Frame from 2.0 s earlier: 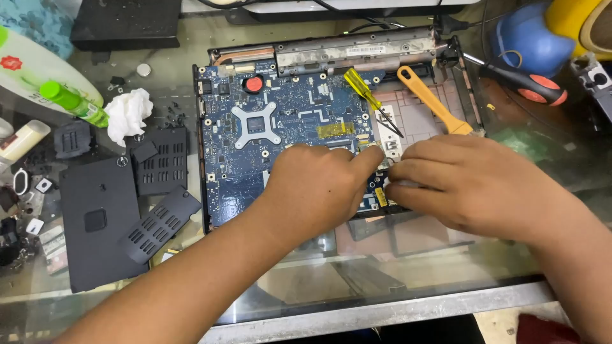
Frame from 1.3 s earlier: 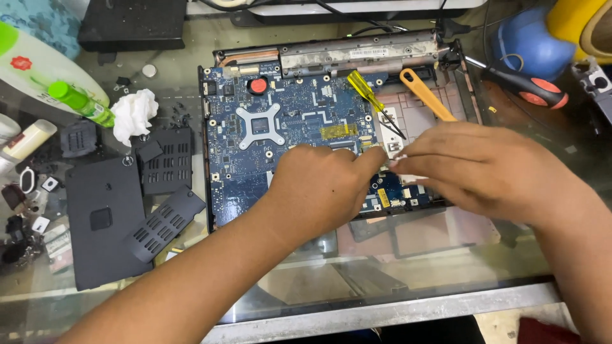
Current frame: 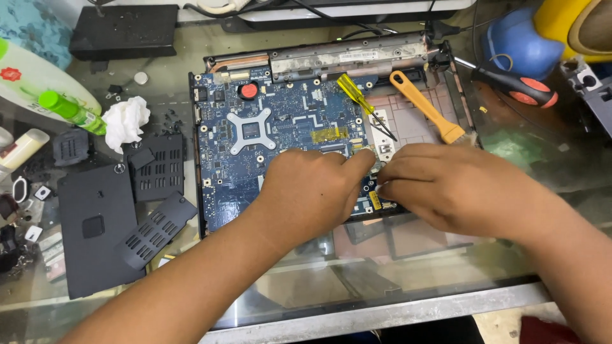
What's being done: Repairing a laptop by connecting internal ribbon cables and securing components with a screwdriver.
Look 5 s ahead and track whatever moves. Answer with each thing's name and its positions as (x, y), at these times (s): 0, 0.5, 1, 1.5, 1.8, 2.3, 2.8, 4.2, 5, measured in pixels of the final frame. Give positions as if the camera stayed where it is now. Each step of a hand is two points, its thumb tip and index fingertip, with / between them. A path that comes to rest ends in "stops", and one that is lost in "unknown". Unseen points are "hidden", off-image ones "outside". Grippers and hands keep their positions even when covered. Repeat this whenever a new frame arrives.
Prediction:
small white tissue wad: (379, 189) (381, 191) (384, 194) (403, 175) (416, 162) (416, 176) hidden hidden (378, 190)
small green circuit card: (377, 167) (376, 167) (377, 165) (376, 165) (376, 165) (370, 160) stops
left hand: (343, 176)/(352, 174) (345, 174)/(354, 173) (342, 173)/(352, 173) (350, 171)/(355, 171) (364, 175)/(362, 166) (367, 178)/(361, 145) (366, 173)/(361, 146) stops
right hand: (391, 196)/(388, 194) (401, 193)/(385, 190) (397, 195)/(396, 195) (396, 196)/(391, 197) (411, 171)/(393, 156) (411, 189)/(406, 182) (397, 198)/(387, 196) (391, 201)/(384, 191) (403, 193)/(387, 193)

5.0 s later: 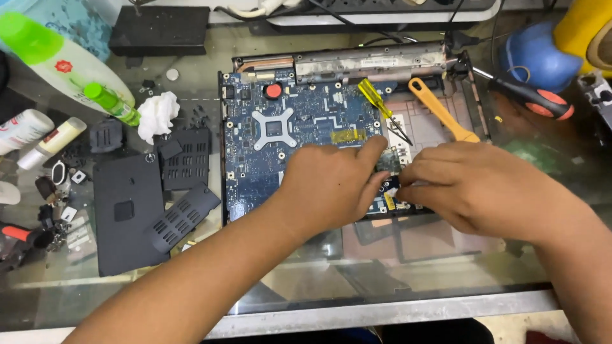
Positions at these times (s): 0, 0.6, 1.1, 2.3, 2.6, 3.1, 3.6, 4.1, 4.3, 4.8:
small white tissue wad: (393, 193) hidden hidden (397, 203) hidden hidden hidden hidden (390, 200) (402, 180)
right hand: (417, 198)/(401, 196) (417, 195)/(401, 193) (412, 200)/(398, 196) (406, 198)/(398, 198) (408, 197)/(398, 199) (408, 193)/(392, 187) (406, 200)/(395, 199) (401, 193)/(398, 196) (402, 200)/(397, 200) (402, 194)/(395, 197)

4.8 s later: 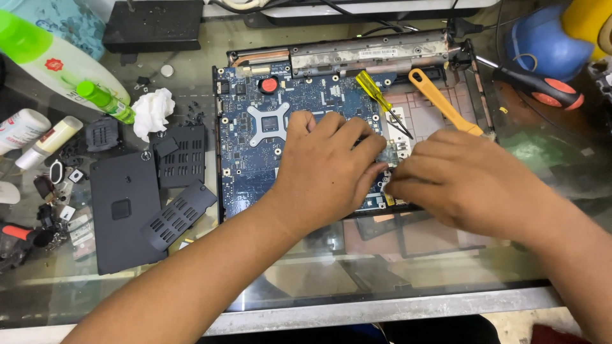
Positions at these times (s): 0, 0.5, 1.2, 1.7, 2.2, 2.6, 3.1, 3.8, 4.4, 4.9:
small white tissue wad: (400, 172) (412, 150) (429, 143) (449, 133) (453, 123) (452, 136) hidden hidden (394, 185) (393, 189)
right hand: (401, 187)/(394, 190) (431, 148)/(421, 146) (413, 162)/(420, 144) (437, 134)/(435, 133) (448, 126)/(447, 122) (432, 151)/(454, 120) (415, 160)/(425, 140) (393, 199)/(397, 190) (414, 195)/(399, 186) (408, 199)/(396, 186)

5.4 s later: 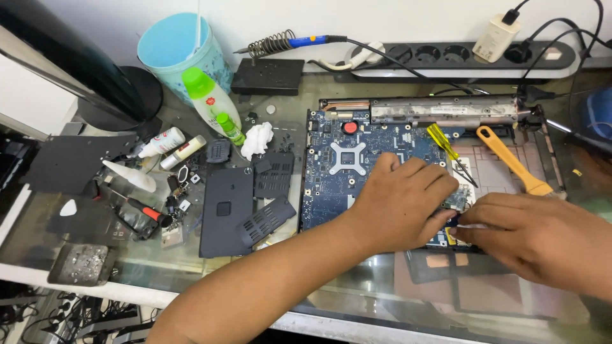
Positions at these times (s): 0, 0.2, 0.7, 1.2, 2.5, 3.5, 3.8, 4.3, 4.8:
small white tissue wad: hidden hidden hidden hidden hidden (487, 206) (489, 204) (511, 206) (514, 205)
small green circuit card: (457, 199) (459, 199) (463, 200) (460, 199) hidden hidden (472, 205) (467, 203) (465, 204)
left hand: (451, 213)/(446, 189) (451, 213)/(450, 187) (451, 210)/(458, 188) (455, 206)/(460, 183) (462, 203)/(457, 206) (452, 194)/(461, 214) (453, 193)/(463, 215) (447, 212)/(455, 200) (449, 207)/(464, 192)
right hand: (475, 245)/(459, 234) (472, 248)/(459, 230) (472, 241)/(465, 231) (473, 234)/(473, 232) (518, 200)/(505, 206) (476, 212)/(470, 208) (475, 208)/(468, 207) (475, 211)/(481, 214) (475, 214)/(480, 216)

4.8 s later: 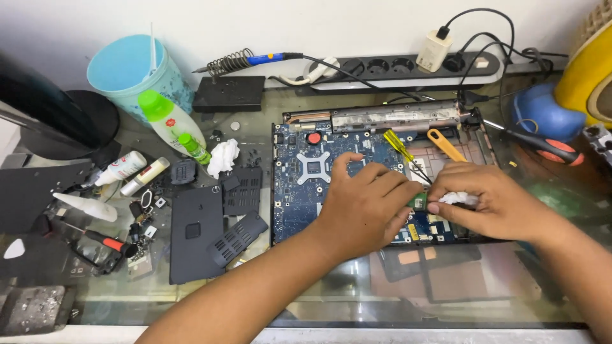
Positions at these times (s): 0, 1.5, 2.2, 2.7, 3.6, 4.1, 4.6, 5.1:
small white tissue wad: (459, 199) (444, 208) (448, 208) (449, 211) (454, 212) (460, 209) (454, 207) (453, 206)
left hand: (406, 206)/(416, 191) (407, 214)/(424, 188) (406, 220)/(427, 183) (412, 218)/(426, 185) (417, 221)/(427, 189) (420, 222)/(429, 187) (415, 218)/(424, 182) (416, 221)/(428, 180)

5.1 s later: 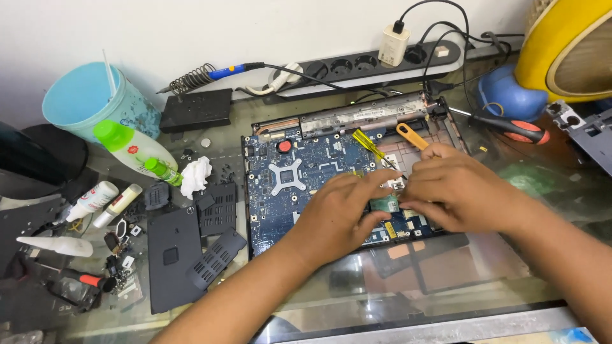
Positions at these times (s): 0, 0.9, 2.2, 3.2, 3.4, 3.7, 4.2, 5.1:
small white tissue wad: (424, 200) (422, 199) (432, 188) (432, 194) stops
small green circuit card: (384, 204) (382, 195) (376, 190) (380, 196) stops
left hand: (390, 218)/(394, 177) (381, 202)/(387, 170) (369, 193)/(375, 159) (374, 200)/(382, 164) (374, 200)/(382, 162) (374, 201)/(382, 162) (374, 200)/(382, 162) (372, 195)/(386, 168)
right hand: (401, 207)/(407, 207) (399, 206)/(405, 200) (399, 206)/(391, 207) (397, 197)/(391, 206) (398, 196)/(391, 205) (398, 196)/(392, 205) stops

